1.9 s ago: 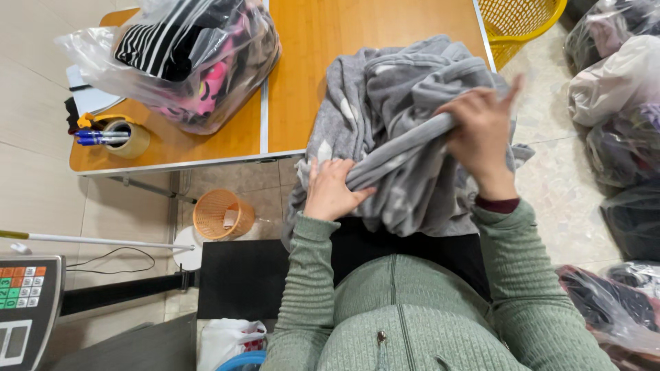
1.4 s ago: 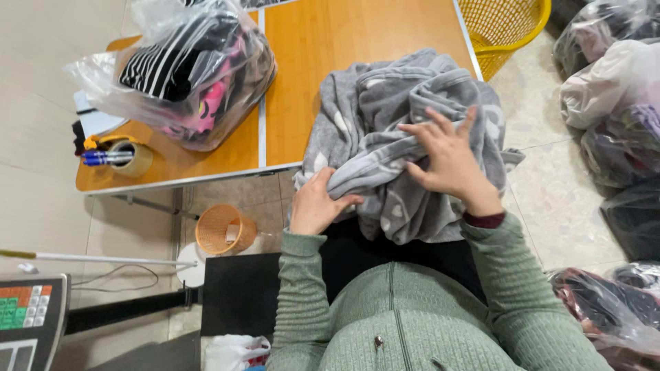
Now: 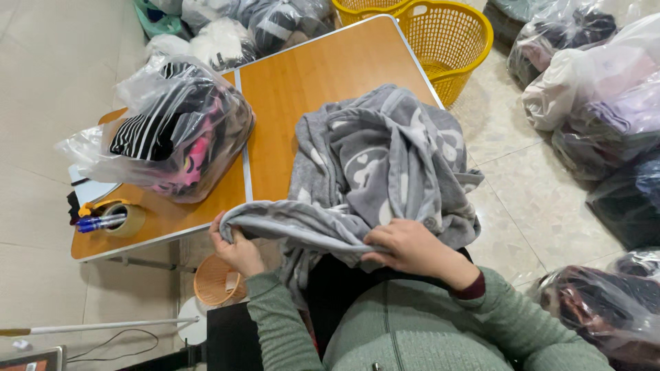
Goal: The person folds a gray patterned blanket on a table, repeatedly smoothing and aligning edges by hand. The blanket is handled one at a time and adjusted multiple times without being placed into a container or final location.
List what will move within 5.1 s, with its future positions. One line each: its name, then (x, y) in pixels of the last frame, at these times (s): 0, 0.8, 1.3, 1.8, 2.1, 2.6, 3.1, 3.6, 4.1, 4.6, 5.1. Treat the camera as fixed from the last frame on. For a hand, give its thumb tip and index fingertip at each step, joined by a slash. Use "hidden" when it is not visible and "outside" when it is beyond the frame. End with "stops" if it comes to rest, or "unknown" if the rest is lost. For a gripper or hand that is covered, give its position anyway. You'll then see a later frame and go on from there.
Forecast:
left hand: (236, 220)/(225, 213) (311, 186)/(305, 181) (326, 195)/(324, 189) (345, 191)/(341, 183) (379, 166)/(367, 163) (357, 175)/(347, 173) (382, 225)/(379, 214) (359, 163)/(350, 172) (379, 196)/(376, 187) (376, 222)/(376, 195) (355, 206)/(358, 188)
right hand: (366, 263)/(369, 246) (363, 144)/(386, 113) (386, 248)/(383, 217) (429, 180)/(436, 157) (434, 183)/(438, 167) (453, 164)/(448, 144) (433, 157)/(429, 147) (418, 176)/(417, 165) (413, 181)/(407, 179) (425, 175)/(423, 170) (405, 195)/(401, 187)

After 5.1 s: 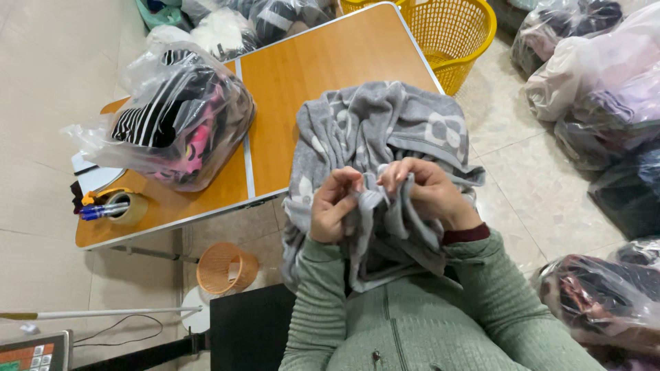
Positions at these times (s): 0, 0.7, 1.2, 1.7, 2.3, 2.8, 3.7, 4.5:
gray patterned fleece blanket: (379, 170) (375, 166) (375, 166) (373, 162) (375, 162) (378, 162) (365, 161) (370, 142)
left hand: (353, 198)/(356, 179) (357, 179)/(362, 173) (366, 193)/(359, 184) (356, 184)/(353, 181) (360, 191)/(358, 185) (378, 196)/(365, 183) (338, 144)/(331, 131) (294, 171)/(280, 145)
right hand: (403, 185)/(399, 178) (375, 193)/(368, 172) (381, 195)/(385, 180) (384, 194)/(373, 178) (384, 183)/(376, 166) (391, 186)/(383, 168) (351, 138)/(329, 122) (386, 43)/(388, 33)

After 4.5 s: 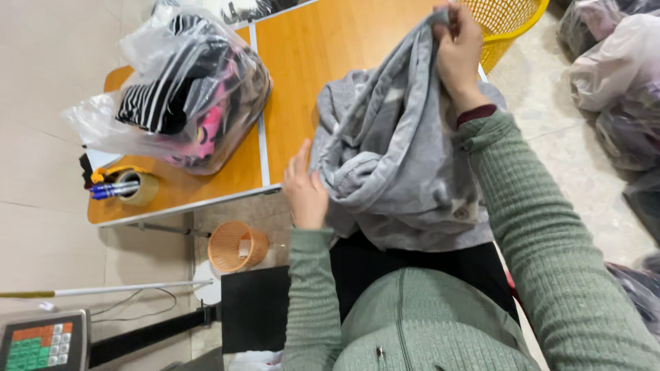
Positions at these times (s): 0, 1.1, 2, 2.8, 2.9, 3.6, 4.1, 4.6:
gray patterned fleece blanket: (404, 144) (413, 149) (404, 160) (406, 157) (407, 157) (418, 158) (417, 165) (421, 165)
left hand: (319, 170)/(306, 142) (336, 197)/(322, 198) (382, 198)/(366, 179) (379, 192)/(377, 177) (400, 194)/(397, 182) (379, 190)/(358, 172) (384, 210)/(377, 198) (367, 201)/(349, 179)
right hand: (436, 28)/(441, 16) (473, 35)/(479, 18) (500, 82)/(505, 66) (509, 79)/(515, 60) (513, 74)/(520, 54) (525, 74)/(532, 55) (522, 94)/(529, 74) (535, 95)/(545, 76)

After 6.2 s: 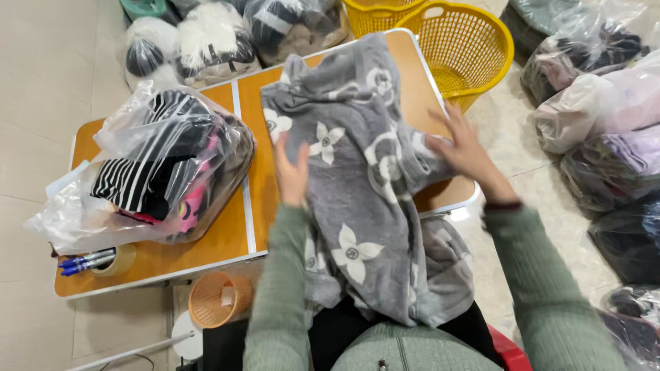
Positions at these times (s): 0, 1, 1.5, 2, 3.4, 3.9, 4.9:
gray patterned fleece blanket: (361, 180) (353, 154) (344, 164) (415, 137) (348, 112) (361, 133) (355, 155)
left hand: (305, 145)/(281, 131) (268, 118)/(235, 111) (351, 257)/(320, 222) (336, 114)/(335, 103) (338, 163)/(318, 139) (331, 212)/(332, 198) (355, 264)/(346, 250)
right hand: (428, 141)/(435, 105) (414, 57)/(459, 17) (414, 235)/(416, 209) (523, 95)/(492, 75) (421, 223)/(436, 197) (488, 178)/(485, 156) (371, 351)/(359, 349)

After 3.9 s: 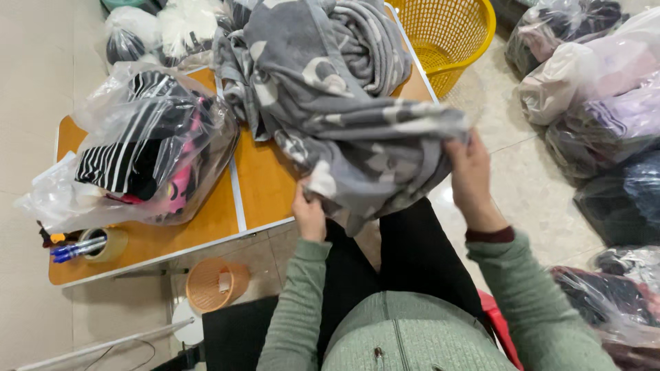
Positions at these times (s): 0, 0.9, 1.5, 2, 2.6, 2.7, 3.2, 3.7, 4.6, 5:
gray patterned fleece blanket: (335, 108) (331, 129) (301, 154) (318, 168) (301, 156) (302, 159) (330, 174) (328, 173) (326, 184) (334, 169)
left hand: (316, 190)/(316, 177) (339, 233)/(330, 223) (200, 272)/(196, 266) (285, 260)/(258, 248) (312, 273)/(304, 264) (276, 281)/(267, 272) (258, 268)/(249, 263) (357, 258)/(354, 241) (266, 316)/(251, 315) (319, 139)/(289, 121)
right hand: (451, 136)/(448, 118) (356, 312)/(344, 310) (417, 236)/(408, 224) (462, 294)/(433, 277) (376, 284)/(364, 257) (388, 287)/(386, 261) (455, 329)/(465, 313) (383, 252)/(386, 232) (488, 239)/(481, 241) (423, 258)/(418, 255)

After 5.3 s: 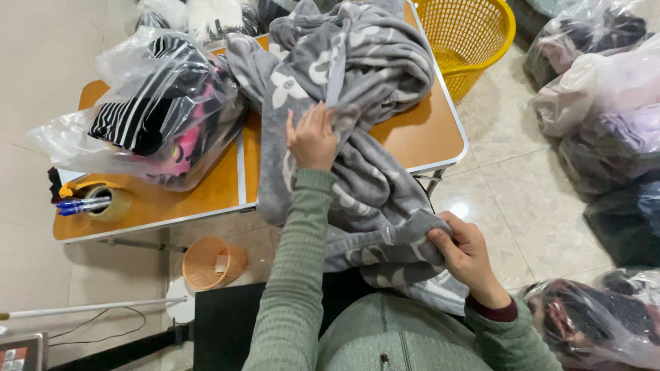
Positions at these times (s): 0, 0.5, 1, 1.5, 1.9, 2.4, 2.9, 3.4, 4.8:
gray patterned fleece blanket: (356, 144) (338, 154) (361, 150) (353, 136) (353, 120) (374, 123) (379, 132) (367, 137) (376, 121)
left hand: (329, 111)/(324, 105) (326, 268)/(309, 258) (353, 93)/(322, 84) (259, 82)/(249, 78) (316, 126)/(320, 92) (361, 112)/(358, 113) (391, 199)/(392, 176) (377, 203)/(380, 203) (408, 194)/(402, 189)
right hand: (431, 229)/(424, 229) (417, 232)/(413, 228) (370, 103)/(376, 96) (422, 74)/(428, 72) (425, 185)/(419, 182) (395, 217)/(392, 209) (438, 187)/(429, 184) (420, 204)/(416, 200) (426, 200)/(425, 187)

